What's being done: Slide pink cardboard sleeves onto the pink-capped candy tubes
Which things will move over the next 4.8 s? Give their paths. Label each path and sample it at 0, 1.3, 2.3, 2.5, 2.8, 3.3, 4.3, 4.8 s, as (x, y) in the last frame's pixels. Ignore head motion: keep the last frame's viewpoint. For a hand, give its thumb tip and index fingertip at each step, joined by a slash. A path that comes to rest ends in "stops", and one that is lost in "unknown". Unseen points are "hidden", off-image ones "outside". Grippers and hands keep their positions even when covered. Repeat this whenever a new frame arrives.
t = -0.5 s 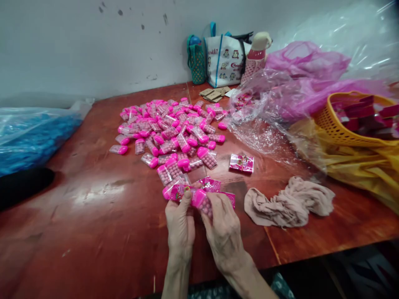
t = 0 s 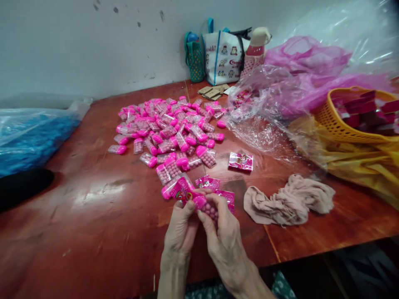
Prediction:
pink-capped candy tube: (205, 205) (197, 208) hidden hidden hidden hidden hidden hidden
pink printed sleeve: (226, 200) (226, 200) (226, 200) (226, 200) (226, 200) (225, 202) (216, 206) (211, 210)
crumpled beige cloth: (289, 202) (289, 202) (290, 196) (291, 196) (300, 195) (290, 203) stops
left hand: (194, 199)/(194, 192) (194, 200)/(204, 199) unknown
right hand: (205, 210)/(202, 198) (207, 220)/(202, 209) (259, 202)/(259, 196) (268, 201)/(268, 208) (273, 199)/(269, 207) (230, 198)/(232, 194) (219, 205)/(216, 204) (212, 210)/(208, 217)

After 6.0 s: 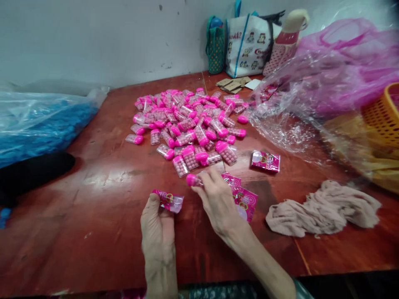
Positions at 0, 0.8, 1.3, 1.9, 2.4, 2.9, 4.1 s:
pink-capped candy tube: (196, 180) (218, 197) (216, 199) (217, 201) (218, 199) (216, 201) (214, 207)
pink printed sleeve: (168, 201) (191, 185) (196, 182) (197, 184) (204, 182) (203, 181) (197, 186)
left hand: (156, 191)/(157, 194) (201, 187)/(195, 184) (202, 189)/(205, 190) (209, 191)/(208, 184) (214, 192)/(219, 189) (217, 199)/(216, 196) (208, 206)/(202, 201)
right hand: (198, 184)/(197, 183) (214, 199)/(215, 198) (215, 202)/(213, 197) (218, 205)/(216, 207) (222, 205)/(216, 204) (223, 203)/(215, 210) (217, 213)/(214, 221)

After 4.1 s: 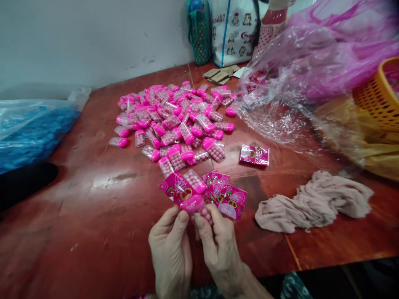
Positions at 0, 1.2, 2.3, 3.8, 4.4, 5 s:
pink-capped candy tube: (199, 210) (203, 226) (186, 246) (192, 222) (194, 217) (189, 215)
pink printed sleeve: (180, 190) (188, 199) (166, 222) (180, 197) (186, 193) (175, 197)
left hand: (186, 213)/(183, 206) (193, 209)/(207, 203) (166, 217)/(190, 227) unknown
right hand: (199, 219)/(196, 227) (196, 231)/(194, 215) (174, 255)/(169, 240) (199, 239)/(184, 240) (196, 233)/(186, 248) (199, 229)/(193, 233)

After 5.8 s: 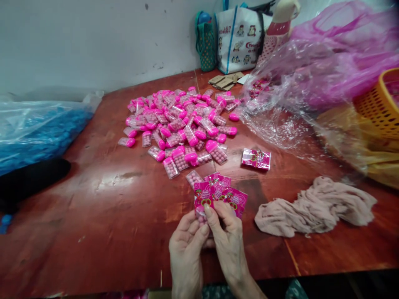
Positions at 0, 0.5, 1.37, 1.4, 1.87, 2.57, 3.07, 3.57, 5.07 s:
pink-capped candy tube: (202, 210) (206, 213) (194, 221) (194, 220) (193, 223) (194, 224) hidden hidden hidden
pink printed sleeve: (204, 198) (211, 204) (191, 207) (191, 207) (189, 208) (187, 212) hidden hidden hidden
pink printed sleeve: hidden hidden hidden hidden (219, 192) (219, 192) (219, 192) (219, 192) (224, 204)
left hand: (209, 224)/(202, 213) (210, 224)/(203, 220) (187, 199)/(204, 204) (186, 200)/(203, 205) (188, 213)/(203, 216) (190, 218)/(200, 215) unknown
right hand: (208, 208)/(205, 217) (205, 208)/(206, 213) (197, 235)/(190, 229) (196, 234)/(189, 230) (189, 236)/(185, 242) (193, 234)/(181, 249) (224, 239)/(216, 227) (281, 209)/(278, 214) (233, 208)/(225, 203)

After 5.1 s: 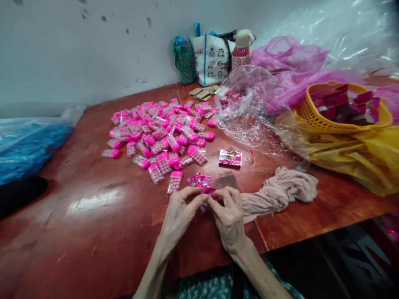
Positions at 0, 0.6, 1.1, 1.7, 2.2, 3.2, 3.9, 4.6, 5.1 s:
pink-capped candy tube: (175, 182) (175, 182) (175, 182) (175, 182) (175, 182) (175, 182) (175, 182) (163, 181) (171, 209)
pink printed sleeve: (209, 196) (214, 194) (214, 194) (224, 195) (226, 193) (207, 214) (202, 211) (140, 215) (151, 209)
left hand: (204, 196)/(205, 193) (199, 189)/(198, 189) (195, 187)/(198, 181) (195, 188)/(199, 188) (209, 202)/(205, 185) (199, 199)/(198, 202) (194, 208)/(189, 212) (132, 211)/(127, 213) (147, 207)/(144, 206)
right hand: (210, 202)/(202, 199) (219, 196)/(219, 192) (222, 197)/(215, 194) (226, 195)/(221, 191) (223, 194)/(226, 190) (211, 203)/(209, 219) (207, 204)/(207, 220) (164, 186)/(169, 176) (171, 220)/(170, 204)

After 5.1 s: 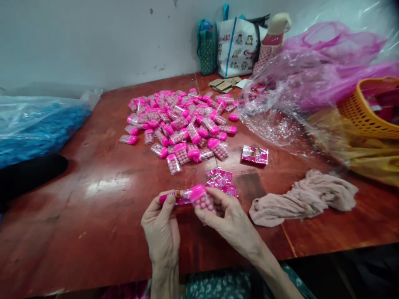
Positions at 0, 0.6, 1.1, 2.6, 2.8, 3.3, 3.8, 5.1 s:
pink-capped candy tube: (203, 200) (213, 205) (209, 197) (215, 189) (216, 186) (216, 186) (216, 186) (213, 202)
pink printed sleeve: (175, 198) (186, 196) (185, 185) (183, 192) (194, 196) (203, 209) (208, 209) (187, 200)
left hand: (174, 195)/(170, 194) (186, 194)/(176, 183) (196, 191)/(194, 182) (189, 198)/(175, 185) (199, 205)/(187, 190) (200, 210)/(204, 202) (206, 213)/(207, 206) (188, 200)/(184, 196)
right hand: (199, 211)/(197, 195) (209, 218)/(204, 190) (208, 209)/(206, 193) (216, 199)/(212, 184) (212, 206)/(206, 194) (212, 212)/(207, 204) (222, 202)/(212, 193) (213, 209)/(208, 199)

